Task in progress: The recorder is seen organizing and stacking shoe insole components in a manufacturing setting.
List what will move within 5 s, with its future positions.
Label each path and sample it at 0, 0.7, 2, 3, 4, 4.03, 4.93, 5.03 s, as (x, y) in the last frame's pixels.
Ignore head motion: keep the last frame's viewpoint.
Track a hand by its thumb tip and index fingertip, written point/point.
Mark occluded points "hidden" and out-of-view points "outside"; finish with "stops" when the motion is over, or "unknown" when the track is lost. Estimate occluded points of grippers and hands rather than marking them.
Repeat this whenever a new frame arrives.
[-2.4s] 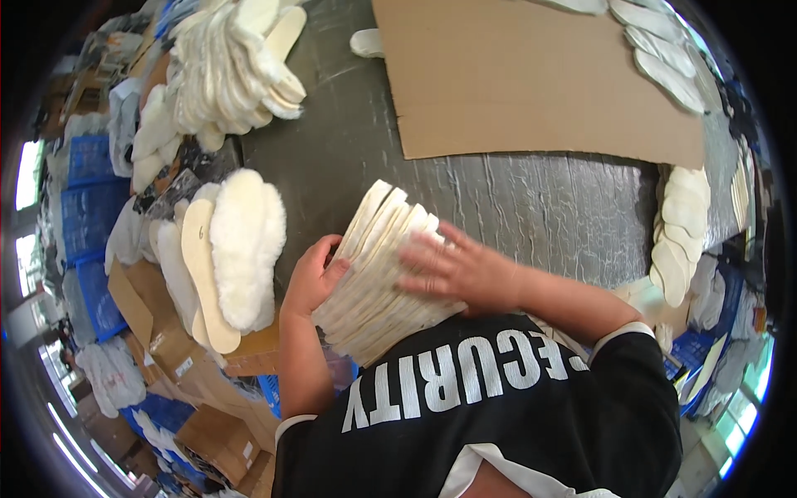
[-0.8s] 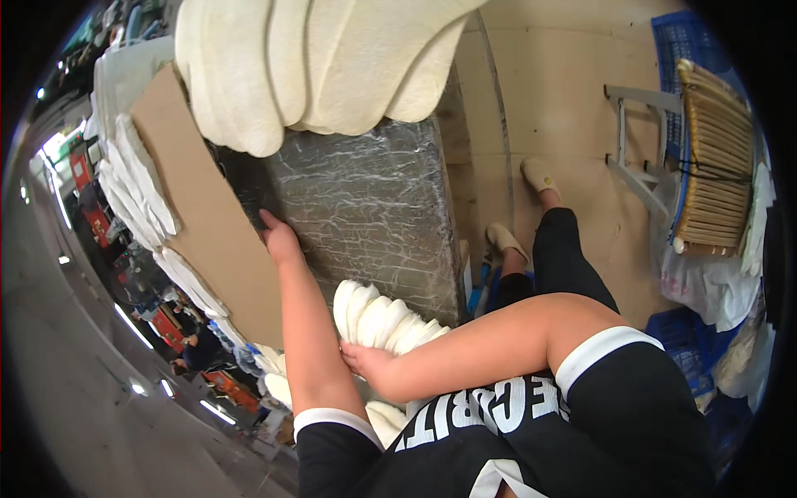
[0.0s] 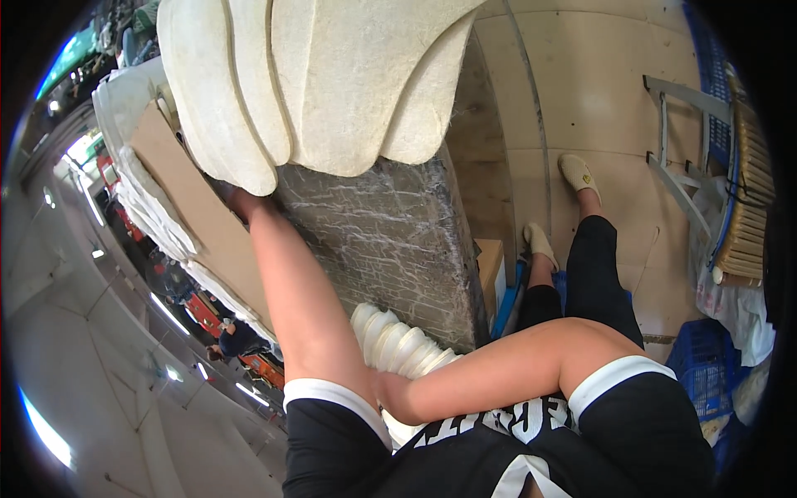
bundle of cream fleece insoles: (398, 361) (411, 348) (428, 364) (431, 364) (473, 386) stops
thin rubber band: hidden (408, 449) (413, 341) (433, 363) (534, 403) (532, 408) (471, 359) (467, 369)
left hand: (234, 165)/(236, 165) (405, 440)/(410, 443) (429, 364)/(409, 329) (441, 379)/(460, 346) (552, 401)/(555, 383) (551, 411)/(551, 393) (515, 312)/(506, 313) (497, 329)/(483, 337)
right hand: (367, 415)/(349, 389) (425, 365)/(392, 356) (459, 353)/(390, 359) (457, 361)/(412, 366) (467, 375)/(459, 388) (466, 375)/(457, 388) (465, 374)/(450, 388) (464, 372)/(449, 387)

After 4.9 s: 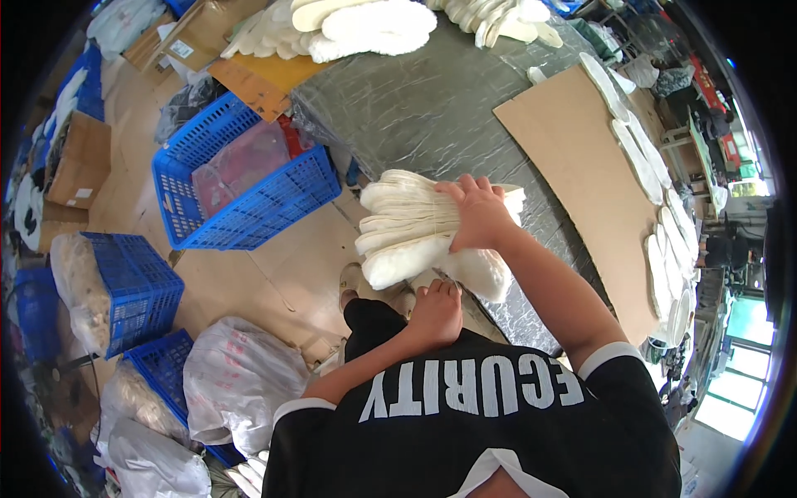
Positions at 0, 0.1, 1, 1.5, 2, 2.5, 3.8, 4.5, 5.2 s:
bundle of cream fleece insoles: (433, 230) (433, 231) (470, 230) (473, 230) (475, 223) (502, 156) outside outside outside
stack of cream fleece insoles: (371, 27) (371, 27) (371, 27) (371, 27) (371, 27) (371, 27) (371, 27) (384, 36) (444, 156)
thin rubber band: (446, 239) (447, 235) (480, 215) (470, 242) (471, 238) (496, 169) hidden hidden hidden
left hand: (455, 310)/(451, 293) (469, 310)/(468, 290) (447, 227)/(429, 194) (444, 247)/(435, 216) (454, 224)/(446, 203) (481, 153)/(474, 144) outside (342, 38)/(350, 24) (376, 79)/(376, 71)
right hand: (458, 251)/(439, 189) (459, 249)/(439, 189) (513, 223)/(508, 213) (491, 250)/(506, 261) (499, 253)/(502, 230) (530, 200)/(528, 167) outside/(515, 10) (396, 39)/(414, 59) (443, 161)/(450, 157)

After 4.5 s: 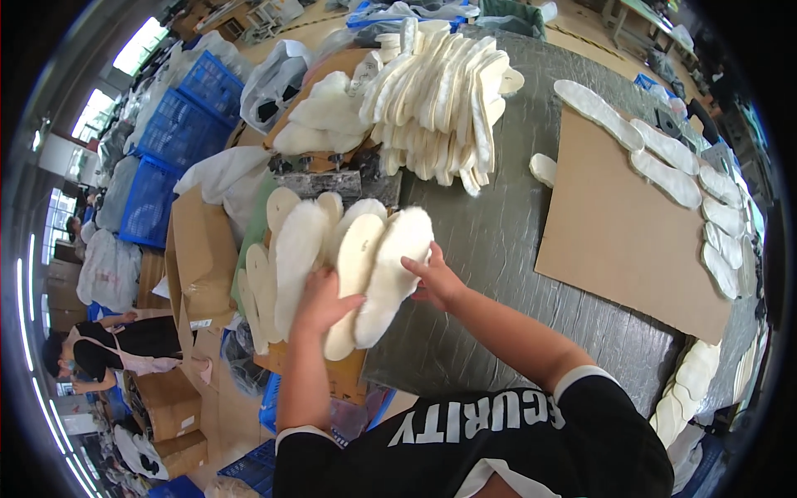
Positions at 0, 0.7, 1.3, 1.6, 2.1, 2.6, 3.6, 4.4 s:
stack of cream fleece insoles: (391, 274) (516, 346) (518, 358) (523, 363) (507, 374) (499, 372) (500, 364) (495, 355)
cream insole with size stamp: hidden (480, 308) (480, 308) (480, 308) (485, 295) (487, 368) hidden hidden
cream insole with size stamp: hidden (477, 328) (477, 328) (477, 328) (477, 328) (461, 309) hidden hidden
left hand: (354, 297)/(345, 270) (416, 315)/(407, 300) (505, 347)/(504, 318) (511, 360)/(513, 338) (469, 322)/(469, 305) (436, 330)/(426, 294) (389, 298)/(374, 261) (484, 367)/(482, 338)
right hand: (402, 264)/(424, 248) (516, 343)/(516, 326) (524, 360)/(520, 334) (528, 377)/(546, 347) (509, 372)/(507, 367) (502, 366)/(498, 359) (501, 358)/(488, 348) (494, 358)/(467, 340)

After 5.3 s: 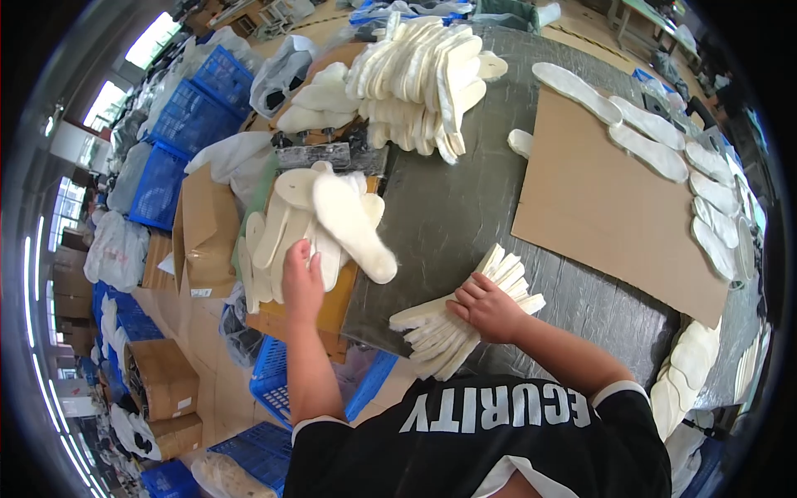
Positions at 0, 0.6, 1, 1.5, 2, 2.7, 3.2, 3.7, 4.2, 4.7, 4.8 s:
stack of cream fleece insoles: (466, 314) (465, 313) (467, 315) (467, 313) (467, 309) (462, 311) (462, 306) (468, 303) (454, 294) (469, 321) (469, 316)
small bunch of white fleece insoles: (351, 227) (333, 227) (331, 188) (436, 242) (439, 296) hidden hidden hidden hidden hidden hidden
pair of cream fleece insoles: hidden hidden hidden (302, 222) (302, 222) (314, 197) (440, 278) hidden hidden hidden hidden
left hand: (316, 256)/(303, 244) (330, 235)/(319, 230) (367, 201)/(328, 196) (410, 270)/(419, 230) (440, 317)/(439, 291) (292, 240)/(290, 224) (417, 294)/(422, 289) (435, 289)/(446, 284) (356, 264)/(380, 258) (391, 300)/(404, 301) (385, 296)/(402, 297)
right hand: (475, 319)/(454, 301) (474, 320)/(453, 300) (474, 321)/(452, 301) (466, 324)/(452, 309) (472, 321)/(441, 287) (473, 323)/(445, 294) (470, 331)/(444, 301) (467, 328)/(437, 292) (473, 323)/(442, 278) (462, 358)/(437, 320) (469, 349)/(462, 303)

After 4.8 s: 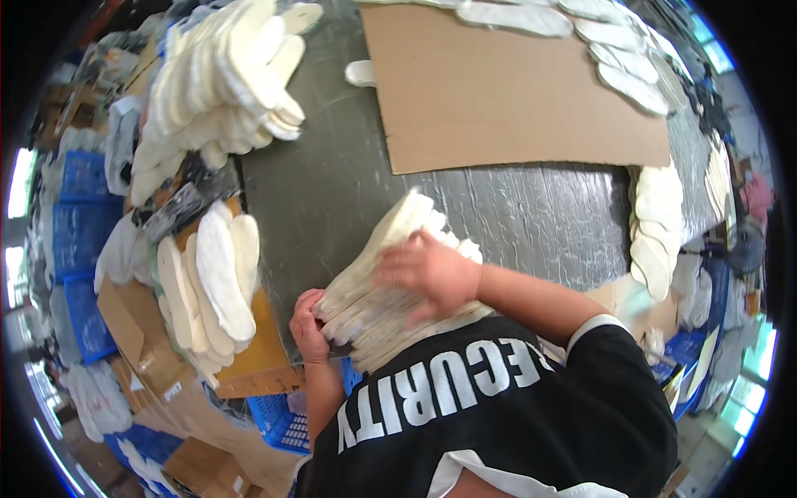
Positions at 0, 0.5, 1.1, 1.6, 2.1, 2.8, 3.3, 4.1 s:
stack of cream fleece insoles: (396, 284) (401, 278) (407, 273) (408, 275) (408, 276) (396, 274) (391, 275) (385, 272)
left hand: (305, 310)/(323, 298) (292, 291)/(307, 289) (367, 252)/(361, 234) (387, 277)/(381, 252) (409, 312)/(383, 240) (259, 300)/(287, 270) (276, 326)/(289, 275) (321, 260)/(318, 254)
right hand: (412, 320)/(377, 281) (427, 204)/(393, 190) (419, 193)/(388, 195) (418, 188)/(388, 190) (411, 185)/(386, 185) (493, 297)/(464, 241) (496, 276)/(473, 223) (443, 318)/(410, 290)

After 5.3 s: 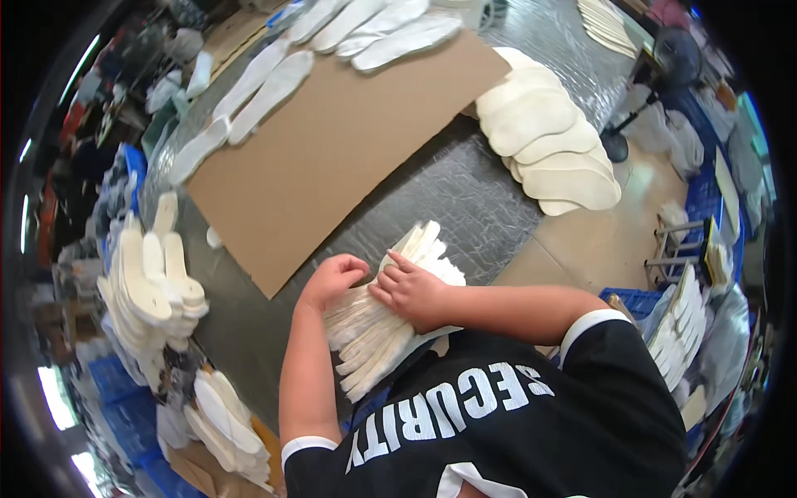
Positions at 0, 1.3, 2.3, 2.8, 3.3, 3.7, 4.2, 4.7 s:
stack of cream fleece insoles: (389, 311) (410, 266) (423, 264) (424, 271) (427, 282) (427, 296) (445, 315) (445, 313)
thin rubber band: hidden hidden (368, 221) (351, 298) (406, 252) (411, 318) (459, 380) (449, 336)
left hand: (362, 273)/(367, 267) (404, 97)/(395, 93) (357, 213)/(359, 210) (366, 298)/(345, 283) (418, 296)/(409, 260) (415, 347)/(415, 345) (503, 388)/(496, 385) (463, 332)/(455, 325)
right hand: (410, 313)/(379, 286) (398, 287)/(373, 254) (419, 279)/(399, 256) (447, 271)/(405, 247) (448, 279)/(401, 259) (456, 293)/(418, 302) (470, 292)/(419, 309) (467, 287)/(415, 306)

